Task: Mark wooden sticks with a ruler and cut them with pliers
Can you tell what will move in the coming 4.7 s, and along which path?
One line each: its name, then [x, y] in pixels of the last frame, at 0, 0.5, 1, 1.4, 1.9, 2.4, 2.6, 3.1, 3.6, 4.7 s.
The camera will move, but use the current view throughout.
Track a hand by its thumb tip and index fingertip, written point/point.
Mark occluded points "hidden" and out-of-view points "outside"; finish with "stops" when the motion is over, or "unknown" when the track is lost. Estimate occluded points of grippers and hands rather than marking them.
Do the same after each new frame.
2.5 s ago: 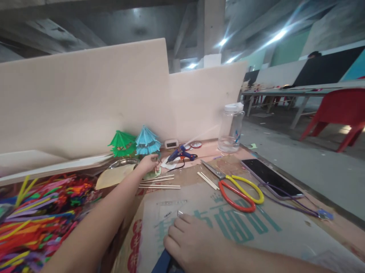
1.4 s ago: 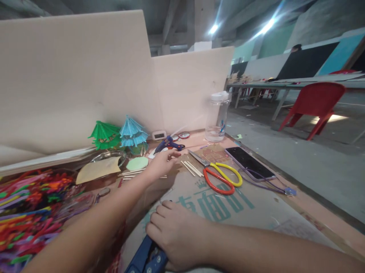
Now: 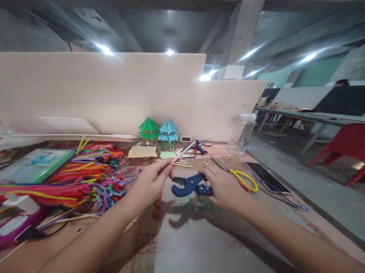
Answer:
blue cutting pliers: [192, 186] [202, 183] [207, 195] [213, 206] [217, 218] [218, 220] [218, 222] [219, 222] [220, 224] [197, 188]
wooden stick: [180, 155] [185, 180] [206, 207] [215, 221] [215, 236] [219, 237] [217, 238] [217, 239] [221, 240] [177, 184]
left hand: [172, 166]/[178, 164] [177, 177]/[181, 183] [184, 193]/[188, 203] [191, 201]/[194, 212] [197, 215]/[198, 226] [199, 218]/[198, 229] [199, 221]/[199, 231] [198, 221]/[198, 231] [200, 222]/[199, 233] [182, 188]/[188, 171]
right hand: [207, 191]/[197, 175] [212, 189]/[204, 175] [216, 190]/[210, 176] [226, 187]/[217, 182] [218, 189]/[222, 188] [217, 192]/[222, 190] [217, 192]/[223, 191] [217, 192]/[224, 192] [220, 193]/[224, 194] [195, 207]/[199, 201]

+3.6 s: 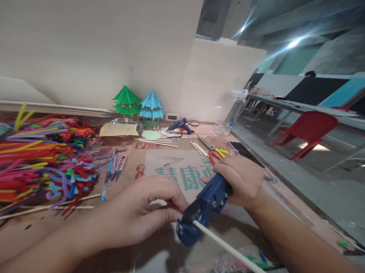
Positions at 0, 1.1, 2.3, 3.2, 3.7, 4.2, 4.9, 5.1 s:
blue cutting pliers: [205, 207] [181, 170] [187, 172] [166, 190] [167, 191] [168, 190] [167, 194] [164, 197]
wooden stick: [212, 236] [158, 168] [143, 164] [153, 128] [180, 140] [195, 147] stops
left hand: [183, 210]/[182, 224] [162, 172]/[170, 150] [156, 158]/[160, 141] [160, 121]/[158, 122] [187, 133]/[185, 134] [194, 139]/[192, 135] [169, 137]/[167, 136] [161, 142]/[159, 139]
right hand: [206, 174]/[211, 175] [177, 190]/[182, 183] [177, 182]/[185, 184] [168, 189]/[169, 185] [167, 201]/[168, 182] [167, 197]/[168, 181] [169, 197]/[169, 183] [169, 198]/[170, 184]

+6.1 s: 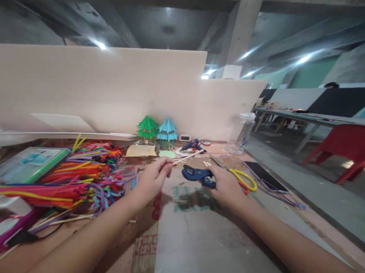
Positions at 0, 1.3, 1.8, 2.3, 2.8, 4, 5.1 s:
blue cutting pliers: [200, 176] [213, 198] [215, 202] [221, 215] [222, 219] [197, 193] [185, 214]
wooden stick: [181, 160] [221, 217] [222, 223] [220, 232] [219, 234] [183, 195] [173, 149]
left hand: [170, 164]/[172, 168] [193, 197]/[192, 209] [196, 201]/[193, 214] [201, 213]/[203, 225] [203, 217]/[204, 232] [188, 200]/[199, 177] [179, 141]/[177, 142]
right hand: [205, 181]/[203, 173] [228, 178]/[220, 174] [221, 177]/[220, 175] [222, 181]/[227, 185] [223, 183]/[227, 186] [194, 208]/[205, 213] [183, 210]/[189, 210]

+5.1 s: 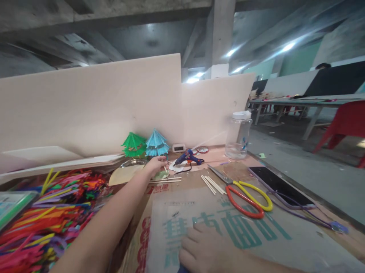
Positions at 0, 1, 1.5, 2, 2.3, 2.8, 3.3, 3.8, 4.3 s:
wooden stick: [165, 167] hidden hidden [203, 184] [211, 182] stops
short wooden stick: hidden hidden hidden hidden hidden hidden hidden [165, 161] [176, 164]
right hand: [180, 262]/[188, 261] [176, 247]/[189, 257] [175, 254]/[186, 258] [176, 269]/[182, 259] [179, 269]/[183, 259] [178, 270]/[186, 261] [175, 263]/[184, 259] [174, 262]/[184, 257] [177, 268]/[184, 259]

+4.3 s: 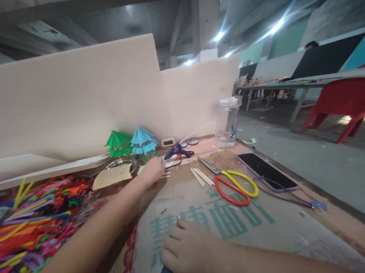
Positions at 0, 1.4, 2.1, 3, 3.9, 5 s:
blue cutting pliers: [166, 270] outside hidden outside outside outside
short wooden stick: [163, 162] [187, 191] [194, 197] [183, 183] [198, 177] [199, 176]
left hand: [169, 166]/[167, 161] [186, 200]/[183, 198] [196, 200]/[195, 204] [185, 176]/[182, 178] [197, 182]/[198, 179] [157, 181]/[155, 176]
right hand: [163, 270]/[170, 260] outside/[168, 267] [163, 260]/[164, 255] outside/[168, 265] outside/[169, 263] outside/[170, 267]

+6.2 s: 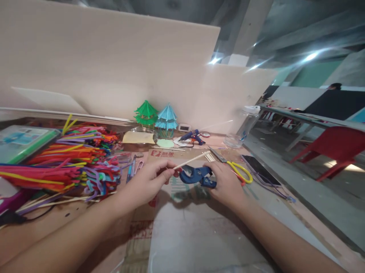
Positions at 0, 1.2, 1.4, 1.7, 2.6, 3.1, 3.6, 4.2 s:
blue cutting pliers: [197, 176] [207, 198] [207, 200] [208, 200] [210, 203] [214, 211] [201, 188] [191, 192]
wooden stick: [187, 162] [216, 225] [217, 228] [218, 229] [214, 233] [210, 238] [203, 181] [177, 194]
left hand: [175, 169]/[178, 176] [185, 194]/[184, 210] [186, 195]/[186, 211] [188, 199]/[185, 213] [188, 202]/[187, 213] [191, 210]/[193, 223] [187, 195]/[193, 172] [181, 203]/[196, 174]
right hand: [205, 182]/[201, 169] [220, 179]/[215, 174] [223, 178]/[216, 174] [220, 177]/[216, 174] [217, 177]/[219, 179] [217, 183]/[222, 185] [206, 190]/[209, 190] [188, 205]/[193, 208]

